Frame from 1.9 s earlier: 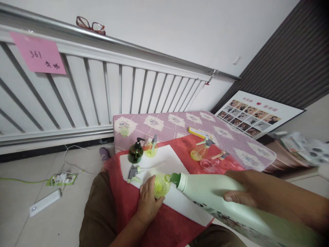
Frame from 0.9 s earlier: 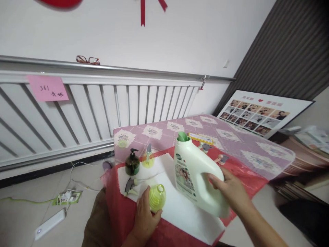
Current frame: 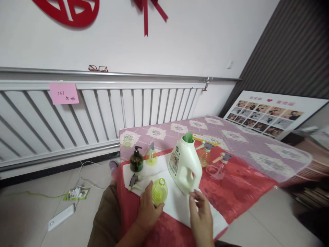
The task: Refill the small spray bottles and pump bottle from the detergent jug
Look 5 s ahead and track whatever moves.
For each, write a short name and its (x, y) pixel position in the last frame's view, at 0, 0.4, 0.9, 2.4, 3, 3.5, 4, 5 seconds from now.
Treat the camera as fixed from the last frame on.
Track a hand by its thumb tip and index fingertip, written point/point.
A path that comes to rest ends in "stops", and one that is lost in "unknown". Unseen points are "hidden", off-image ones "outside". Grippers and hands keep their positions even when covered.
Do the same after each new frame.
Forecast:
grey trigger spray head: (134, 181) (134, 181) (134, 181) (136, 177) (128, 172) (146, 168) (172, 172) (170, 164)
left hand: (158, 204)/(151, 183) (159, 203)/(151, 182) (160, 204)/(150, 182) (136, 180)/(134, 171) (128, 176)/(128, 167) (141, 171)/(149, 159) (164, 171)/(174, 164) (162, 201)/(155, 179)
right hand: (191, 196)/(193, 190) (168, 211)/(167, 212) (166, 211)/(165, 212) (167, 212)/(169, 217) unknown

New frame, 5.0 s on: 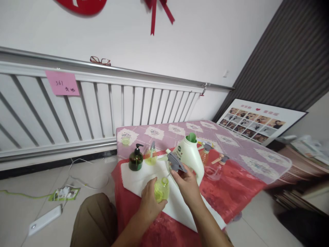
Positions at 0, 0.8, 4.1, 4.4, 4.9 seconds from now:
ribbed yellow spray bottle: (161, 190) (160, 190) (158, 192) (164, 195) (169, 193)
grey trigger spray head: (174, 163) (167, 173) (166, 177) (164, 178) (165, 180)
left hand: (163, 200)/(156, 178) (162, 200)/(156, 179) (157, 198)/(157, 179) (162, 185)/(159, 177) (164, 184)/(161, 183)
right hand: (171, 169)/(173, 162) (164, 182)/(162, 174) (161, 182)/(160, 179) (161, 184)/(158, 178) (161, 187)/(160, 178)

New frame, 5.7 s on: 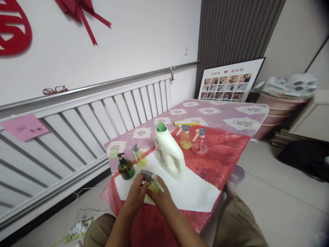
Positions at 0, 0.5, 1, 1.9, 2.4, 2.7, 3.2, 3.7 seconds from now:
left hand: (148, 181)/(150, 182) (149, 180)/(154, 177) (150, 178)/(153, 174) (153, 192)/(149, 177) (152, 194)/(148, 176) (152, 194)/(148, 176) (153, 193)/(149, 177) (154, 196)/(149, 179)
right hand: (147, 188)/(148, 176) (148, 189)/(149, 174) (153, 182)/(148, 169) (146, 181)/(151, 170) (145, 181)/(150, 177) (146, 182)/(146, 174) (146, 186)/(150, 172) (149, 192)/(150, 176)

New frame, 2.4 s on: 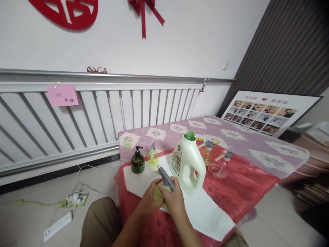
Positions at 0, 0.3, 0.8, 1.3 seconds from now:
right hand: (160, 184)/(165, 181) (163, 185)/(163, 177) (160, 189)/(166, 177) (162, 196)/(165, 181)

